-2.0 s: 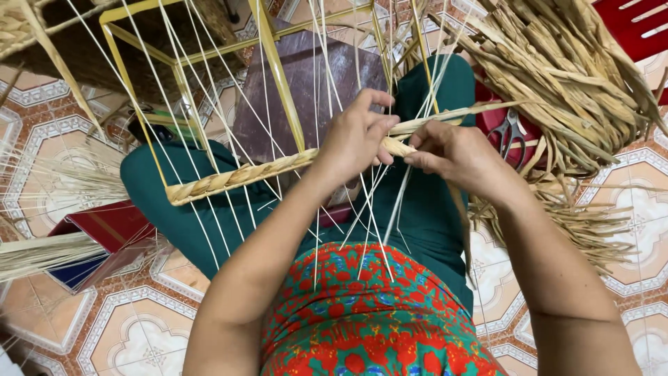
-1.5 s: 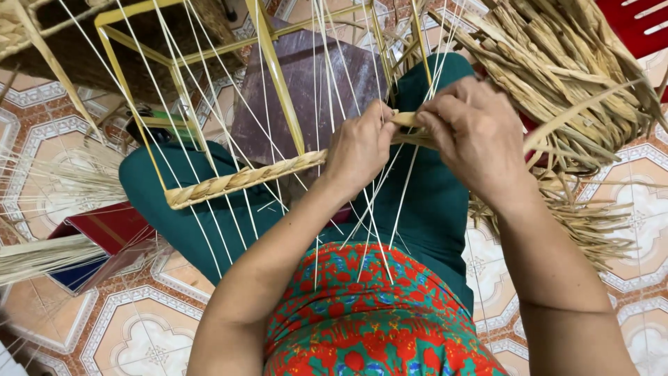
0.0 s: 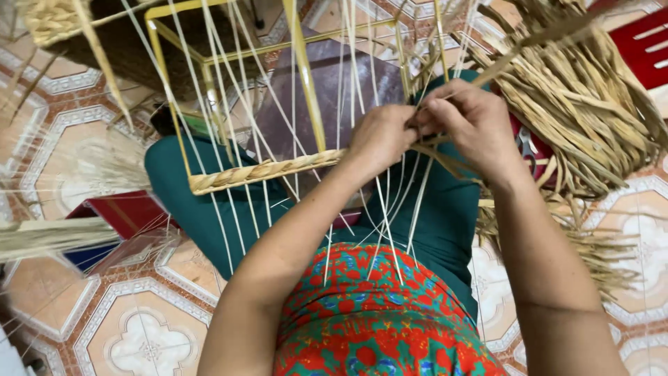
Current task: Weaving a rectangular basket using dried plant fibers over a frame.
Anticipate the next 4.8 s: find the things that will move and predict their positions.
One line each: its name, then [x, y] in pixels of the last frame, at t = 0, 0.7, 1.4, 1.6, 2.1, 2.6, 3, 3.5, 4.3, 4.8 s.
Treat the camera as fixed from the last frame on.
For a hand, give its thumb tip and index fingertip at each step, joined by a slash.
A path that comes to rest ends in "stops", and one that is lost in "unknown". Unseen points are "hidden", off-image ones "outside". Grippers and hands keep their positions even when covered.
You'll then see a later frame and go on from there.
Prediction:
dried fiber strand: [501, 63] [456, 139] [475, 150] [460, 143] [468, 159] [470, 154] [476, 154] [477, 157] [431, 55] [439, 68]
dried fiber strand: [444, 159] [479, 181] [477, 123] [492, 75] [445, 93] [539, 63] [476, 136] [518, 140] [464, 145] [473, 150]
left hand: [419, 130]/[420, 123] [407, 111]/[408, 113] [447, 147]/[445, 139] [435, 129]/[426, 128] [431, 123]/[428, 117] [437, 130]/[438, 126] [444, 114]/[446, 122] [437, 124]/[439, 85] [445, 116]/[433, 121] [445, 124]/[439, 132]
right hand: [435, 102]/[428, 105] [467, 141]/[483, 132] [485, 120]/[485, 105] [466, 124]/[468, 116] [479, 99]/[471, 105] [463, 116]/[475, 96] [474, 137]/[477, 137] [479, 168]/[489, 152] [465, 90]/[454, 79] [460, 93]/[451, 86]

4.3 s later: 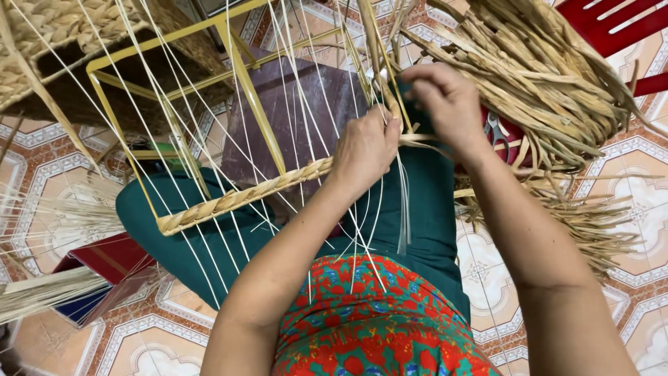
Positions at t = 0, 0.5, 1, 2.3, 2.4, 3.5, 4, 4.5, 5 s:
dried fiber strand: [376, 57] [392, 65] [443, 78] [349, 62] [349, 59] [380, 63] [347, 60] [397, 53] [297, 149]
dried fiber strand: [426, 139] [439, 142] [454, 144] [429, 112] [425, 115] [367, 127] [360, 179] stops
left hand: [400, 115]/[391, 120] [404, 122]/[401, 130] [376, 102]/[375, 99] [403, 118]/[398, 114] [397, 121]/[393, 114] [384, 137]/[397, 124] [356, 179]/[381, 127] [393, 100]/[389, 104] [372, 138]/[357, 116]
right hand: [417, 85]/[405, 76] [418, 87]/[408, 81] [470, 90]/[465, 71] [419, 123]/[422, 109] [418, 122]/[424, 109] [419, 122]/[411, 96] [396, 116]/[394, 111] [410, 104]/[405, 95] [393, 119]/[390, 112]

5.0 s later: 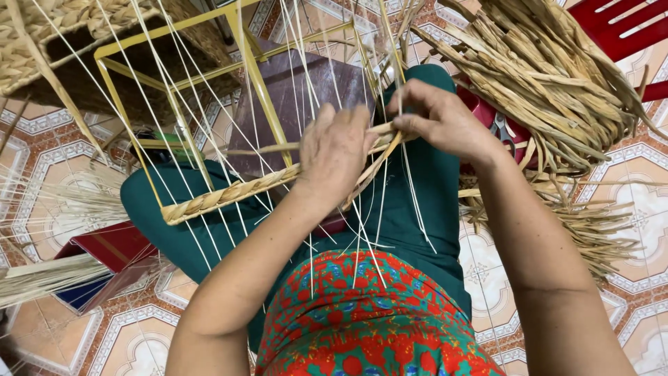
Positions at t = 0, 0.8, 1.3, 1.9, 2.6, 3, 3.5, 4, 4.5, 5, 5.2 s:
yellow basket frame with white stakes and woven rim: [263, 102] [257, 103] [259, 103] [262, 101] [257, 103] [257, 103] [257, 103] [257, 103] [250, 98] [260, 98] [259, 97]
dried fiber strand: [297, 146] [264, 152] [280, 154] [273, 164] [335, 141] [335, 141] [335, 141] [335, 141] hidden hidden hidden
dried fiber strand: [371, 172] [374, 132] [381, 84] [373, 143] [316, 186] [305, 197] [305, 197] [305, 197] hidden hidden hidden
long dried fiber strand: hidden hidden hidden hidden hidden [530, 91] [449, 112] [148, 259] [231, 170] [244, 173] [241, 174]
left hand: [374, 137]/[360, 114] [378, 105]/[364, 96] [361, 82]/[371, 94] [371, 157]/[356, 151] [271, 230]/[268, 221] [209, 229]/[202, 212] [349, 195]/[343, 144] outside/[14, 191] [365, 123]/[371, 109] [382, 122]/[378, 114] [385, 122]/[378, 120]
right hand: [395, 118]/[392, 111] [387, 119]/[392, 113] [399, 112]/[395, 110] [379, 118]/[381, 113] [476, 65]/[469, 57] [523, 88]/[530, 82] [472, 132]/[465, 122] [423, 131]/[411, 121] [387, 106]/[387, 104] [407, 126]/[409, 123] [403, 130]/[406, 125]

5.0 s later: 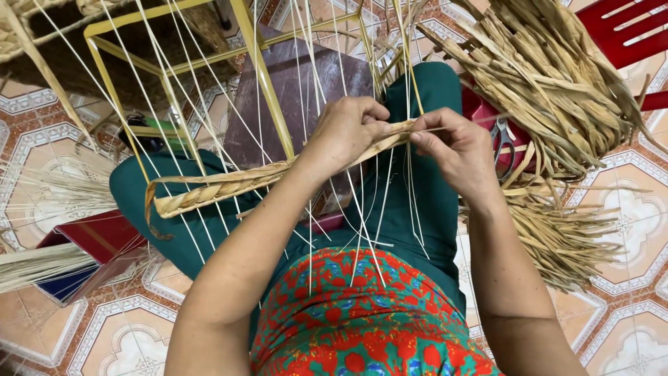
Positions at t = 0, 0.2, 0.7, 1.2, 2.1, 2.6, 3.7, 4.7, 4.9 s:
long dried fiber strand: [245, 174] [242, 176] [240, 184] [246, 154] [239, 161] [232, 194] [228, 177] [258, 84] [236, 92]
left hand: [388, 127]/[384, 118] [392, 127]/[384, 125] [375, 163]/[376, 129] [363, 119]/[354, 106] [374, 148]/[361, 129] [364, 118]/[369, 122] [347, 149]/[344, 139] [340, 96]/[348, 104] [291, 83]/[325, 92]
right hand: [414, 133]/[416, 129] [410, 137]/[414, 132] [384, 102]/[391, 103] [375, 132]/[379, 123] [376, 123]/[378, 118] [384, 116]/[383, 114] [388, 100]/[381, 93] [368, 120]/[368, 117] [359, 127]/[361, 126]

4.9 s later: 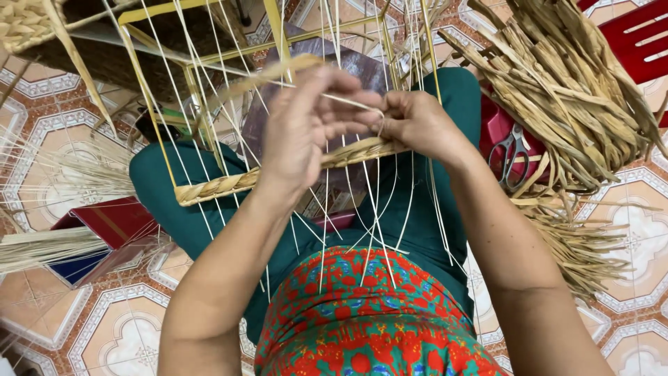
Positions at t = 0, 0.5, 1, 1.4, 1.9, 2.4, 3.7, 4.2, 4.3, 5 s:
long dried fiber strand: [266, 75] [255, 77] [246, 72] [246, 72] [246, 72] [255, 80] [202, 138] [272, 76] [266, 62] [202, 133]
left hand: [321, 70]/[353, 82] [363, 140]/[354, 132] [337, 156]/[349, 137] [273, 114]/[244, 97] [357, 103]/[354, 115] [322, 166]/[309, 153] [333, 138]/[318, 134] [328, 68]/[340, 78] [298, 55]/[326, 85] [321, 168]/[305, 145]
right hand: [376, 122]/[379, 121] [379, 136]/[368, 119] [395, 94]/[393, 98] [354, 135]/[356, 129] [369, 116]/[367, 113] [360, 123]/[359, 121] [344, 135]/[350, 132] [357, 121]/[360, 122] [353, 119]/[353, 120] [342, 128]/[340, 128]

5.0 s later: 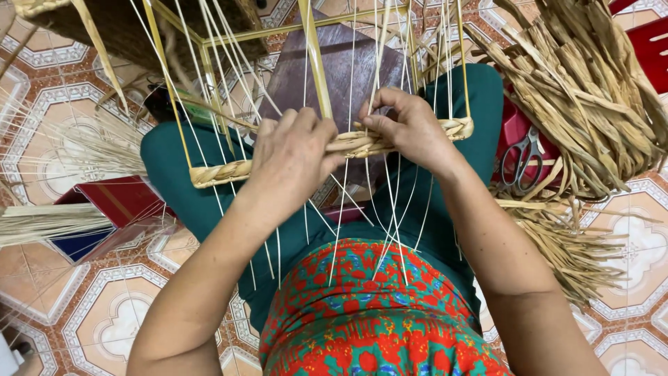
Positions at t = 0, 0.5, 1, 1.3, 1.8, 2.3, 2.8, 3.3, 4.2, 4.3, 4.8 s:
long dried fiber strand: [224, 115] [214, 124] [202, 122] [202, 122] [205, 126] [283, 194] [314, 173] [314, 173] [314, 173] hidden hidden
wide dried fiber strand: hidden hidden hidden hidden hidden hidden [557, 113] [497, 109] [292, 161] [327, 148] [239, 200]
left hand: [342, 160]/[329, 135] [330, 145]/[328, 133] [339, 112]/[335, 120] [345, 111]/[345, 115] [318, 152]/[304, 149] [231, 242]/[227, 228] [171, 238]/[155, 212] [303, 201]/[301, 146] [291, 182]/[290, 145] [335, 154]/[329, 138] [342, 140]/[336, 134]
right hand: [364, 121]/[363, 121] [375, 108]/[368, 106] [357, 125]/[359, 122] [357, 121]/[354, 120] [349, 131]/[349, 129] [521, 61]/[512, 58] [554, 107]/[557, 106] [530, 130]/[520, 120] [348, 125]/[352, 103] [352, 126]/[357, 122] [369, 146]/[373, 144]

